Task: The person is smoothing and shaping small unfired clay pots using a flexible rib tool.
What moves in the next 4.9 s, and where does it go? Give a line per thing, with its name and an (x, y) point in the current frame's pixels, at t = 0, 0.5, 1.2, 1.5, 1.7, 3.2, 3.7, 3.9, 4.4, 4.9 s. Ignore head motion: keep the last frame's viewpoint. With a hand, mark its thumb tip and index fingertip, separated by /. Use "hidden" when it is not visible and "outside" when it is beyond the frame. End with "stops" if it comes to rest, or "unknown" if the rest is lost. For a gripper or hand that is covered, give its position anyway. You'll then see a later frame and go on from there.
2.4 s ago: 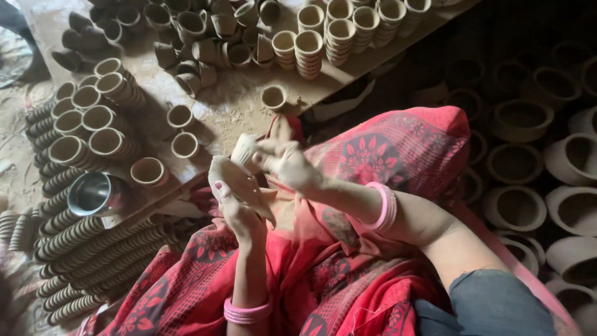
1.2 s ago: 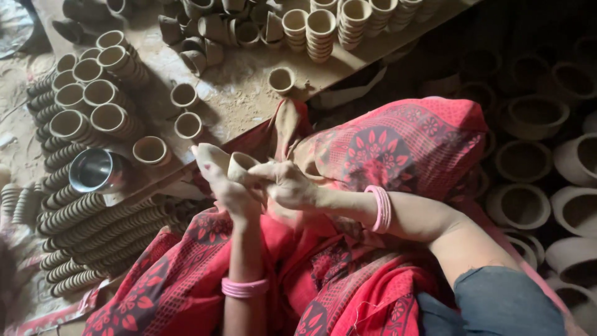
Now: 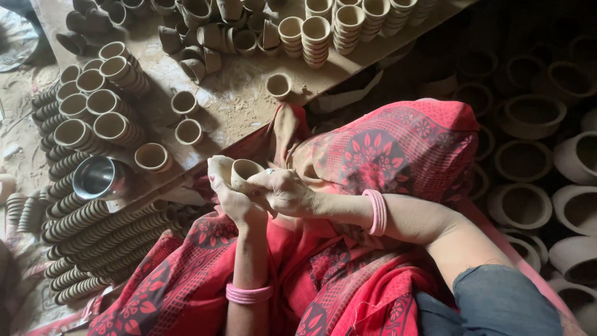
left hand: (208, 177)/(222, 157) (212, 175)/(232, 166) stops

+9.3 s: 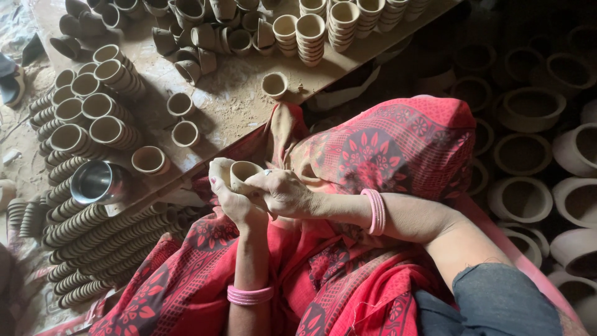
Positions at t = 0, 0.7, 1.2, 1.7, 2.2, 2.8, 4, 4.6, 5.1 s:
small unfired clay cup: (245, 175) (245, 176) (245, 176) (244, 176) (241, 175) (244, 155) (236, 182) (237, 174) (243, 162)
flat clay-covered flexible rib tool: (224, 174) (224, 174) (224, 174) (223, 174) (219, 169) (222, 160) (211, 174) (211, 172) (222, 176)
left hand: (211, 176)/(233, 168) (212, 175)/(232, 166) (212, 174)/(233, 168) (212, 176)/(233, 169) (210, 174)/(222, 157) (227, 169)/(215, 143) (204, 180)/(233, 170) (243, 194)/(212, 198) (230, 184)/(251, 184)
right hand: (257, 189)/(243, 186) (255, 191)/(244, 186) (258, 189)/(243, 188) (256, 189)/(244, 187) (254, 188)/(240, 184) (263, 175)/(247, 170) (249, 196)/(244, 189) (251, 193)/(238, 189) (248, 180)/(242, 171)

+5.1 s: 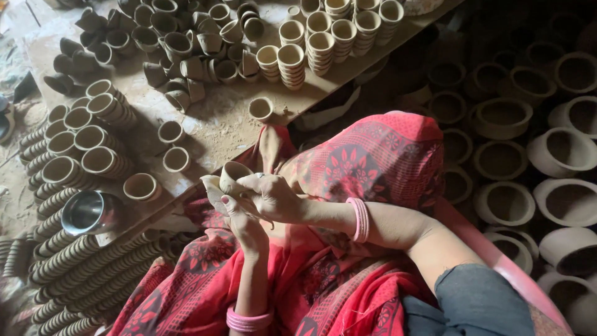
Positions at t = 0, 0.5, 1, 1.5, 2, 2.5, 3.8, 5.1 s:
small unfired clay cup: (235, 177) (236, 179) (236, 178) (230, 195) (227, 199) (233, 195) (235, 191) (235, 175)
flat clay-covered flexible rib tool: (215, 192) (216, 193) (216, 193) (206, 187) (199, 187) (206, 189) (209, 187) (232, 199)
left hand: (224, 200)/(244, 199) (224, 200)/(237, 185) (229, 200)/(241, 186) (239, 196)/(223, 180) (229, 202)/(230, 187) (204, 192)/(229, 187) (203, 196)/(202, 175) (238, 201)/(227, 180)
right hand: (240, 195)/(235, 186) (245, 193)/(236, 186) (240, 195)/(236, 187) (241, 214)/(233, 210) (245, 213)/(234, 209) (251, 205)/(234, 201) (247, 205)/(235, 200) (250, 191)/(239, 181)

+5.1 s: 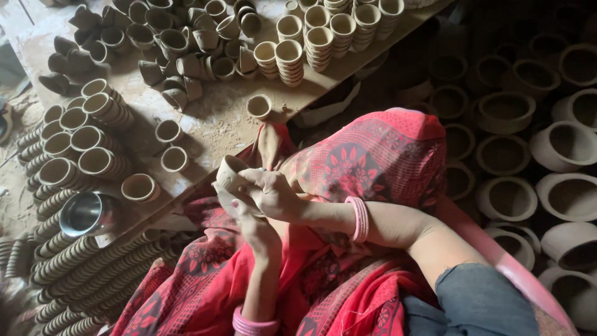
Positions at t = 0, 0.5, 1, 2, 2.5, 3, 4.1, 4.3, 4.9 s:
small unfired clay cup: (231, 174) (232, 181) (230, 188) (229, 197) (230, 197) (229, 198) (233, 192) (236, 175) (236, 174)
flat clay-covered flexible rib tool: (229, 198) (214, 191) (203, 188) (202, 193) (204, 194) (202, 192) (207, 190) (225, 198) (226, 198)
left hand: (235, 200)/(223, 179) (232, 197)/(213, 181) (233, 200)/(215, 195) (198, 198)/(205, 182) (197, 201)/(202, 182) (222, 201)/(227, 188) (226, 201)/(208, 197) (239, 200)/(212, 186) (236, 200)/(217, 183)
right hand: (247, 189)/(236, 180) (236, 190)/(230, 188) (242, 206)/(232, 199) (239, 207)/(233, 205) (237, 210)/(233, 206) (240, 211)/(236, 209) (242, 205)/(236, 201) (242, 194)/(237, 186) (242, 190)/(237, 186)

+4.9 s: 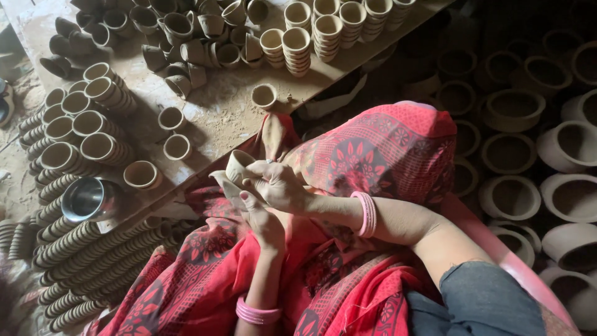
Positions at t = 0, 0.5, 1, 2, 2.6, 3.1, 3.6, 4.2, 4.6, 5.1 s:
small unfired clay cup: (240, 166) (238, 167) (235, 170) (233, 186) (234, 166) (235, 164) (245, 152) (240, 158) (239, 170) (250, 152)
flat clay-covered flexible rib tool: (229, 189) (228, 190) (219, 186) (207, 181) (222, 185) (225, 185) (211, 183) (226, 179) (214, 168) hidden
left hand: (240, 191)/(221, 175) (235, 193)/(221, 174) (224, 191)/(227, 175) (214, 189)/(203, 172) (254, 192)/(226, 171) (253, 189)/(221, 167) (179, 186)/(196, 159) (227, 189)/(211, 157) (214, 180)/(204, 154) (259, 177)/(240, 154)
right hand: (245, 182)/(241, 178) (244, 186)/(240, 180) (242, 188)/(236, 183) (247, 201)/(236, 197) (242, 190)/(238, 182) (244, 189)/(238, 177) (263, 142)/(246, 140) (252, 176)/(242, 174) (255, 190)/(241, 188) (257, 172)/(250, 163)

